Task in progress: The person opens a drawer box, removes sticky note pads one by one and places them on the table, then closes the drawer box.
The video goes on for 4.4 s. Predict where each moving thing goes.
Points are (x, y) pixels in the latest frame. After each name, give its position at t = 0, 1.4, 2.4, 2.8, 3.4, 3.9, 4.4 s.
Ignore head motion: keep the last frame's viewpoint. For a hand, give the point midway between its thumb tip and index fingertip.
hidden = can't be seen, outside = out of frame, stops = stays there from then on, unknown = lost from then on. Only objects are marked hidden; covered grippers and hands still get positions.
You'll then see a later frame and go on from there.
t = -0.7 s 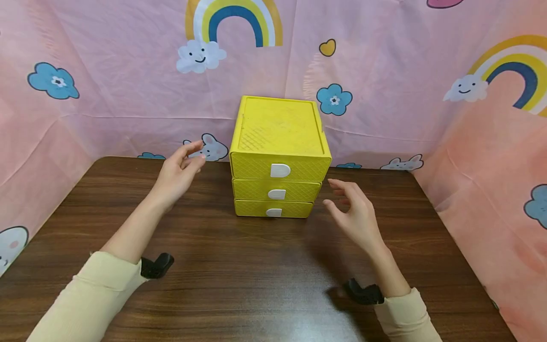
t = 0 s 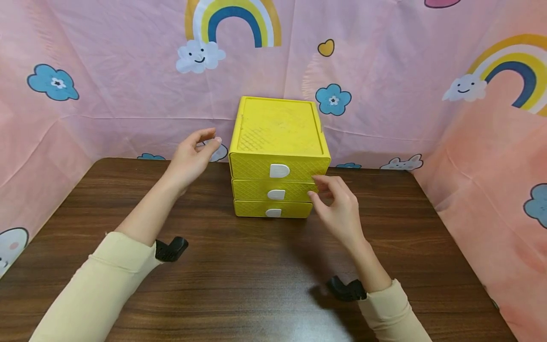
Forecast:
yellow plastic drawer with white handle: (279, 168) (279, 168) (280, 168) (279, 169) (279, 172) (280, 177) (280, 180)
left hand: (211, 134) (230, 125) stops
right hand: (303, 185) (277, 172) (277, 169) (277, 169) (277, 174) (277, 179) (278, 183)

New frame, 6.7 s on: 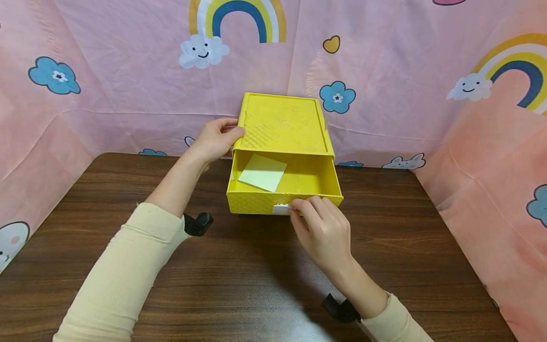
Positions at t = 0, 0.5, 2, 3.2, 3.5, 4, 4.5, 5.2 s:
yellow plastic drawer with white handle: (284, 203) (284, 209) (285, 228) (284, 244) (284, 246) stops
right hand: (283, 207) (284, 211) (285, 229) (284, 248) stops

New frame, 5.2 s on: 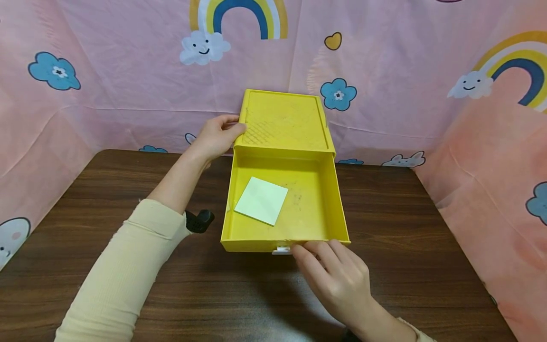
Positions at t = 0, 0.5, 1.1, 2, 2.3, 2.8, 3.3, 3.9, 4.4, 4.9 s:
right hand: (287, 246) (293, 243) (301, 239) (299, 233) (297, 227) (292, 218) (276, 206) (260, 197) (245, 192) (239, 196)

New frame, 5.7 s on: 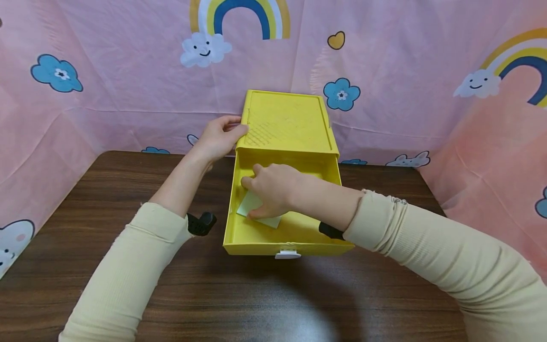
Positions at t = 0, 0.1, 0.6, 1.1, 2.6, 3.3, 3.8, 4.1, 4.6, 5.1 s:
pale green sticky note pad: (264, 203) (264, 203) (264, 203) (265, 201) (281, 195) (302, 188) (322, 176) (336, 166) (350, 163) (360, 164)
right hand: (240, 202) (239, 202) (241, 204) (242, 203) (257, 197) (279, 192) (299, 182) (310, 173) (325, 169) (335, 170)

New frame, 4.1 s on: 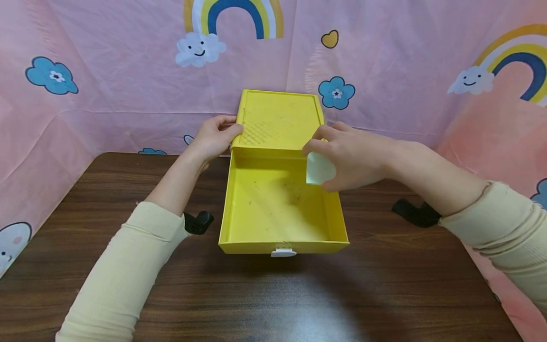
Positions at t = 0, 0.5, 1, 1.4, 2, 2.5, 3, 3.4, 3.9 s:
pale green sticky note pad: (328, 166) (343, 163) (353, 164) (358, 166) (354, 180) (350, 185) (345, 195) (344, 202) hidden
right hand: (304, 172) (319, 168) (329, 169) (334, 173) (333, 183) (328, 188) (322, 197) (322, 202) (318, 220)

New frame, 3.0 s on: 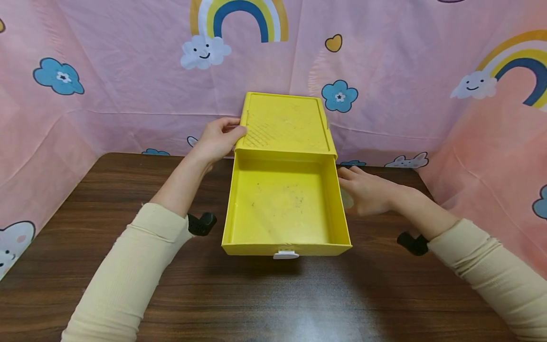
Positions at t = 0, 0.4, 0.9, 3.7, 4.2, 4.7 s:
right hand: (324, 199) (324, 205) (321, 222) unknown

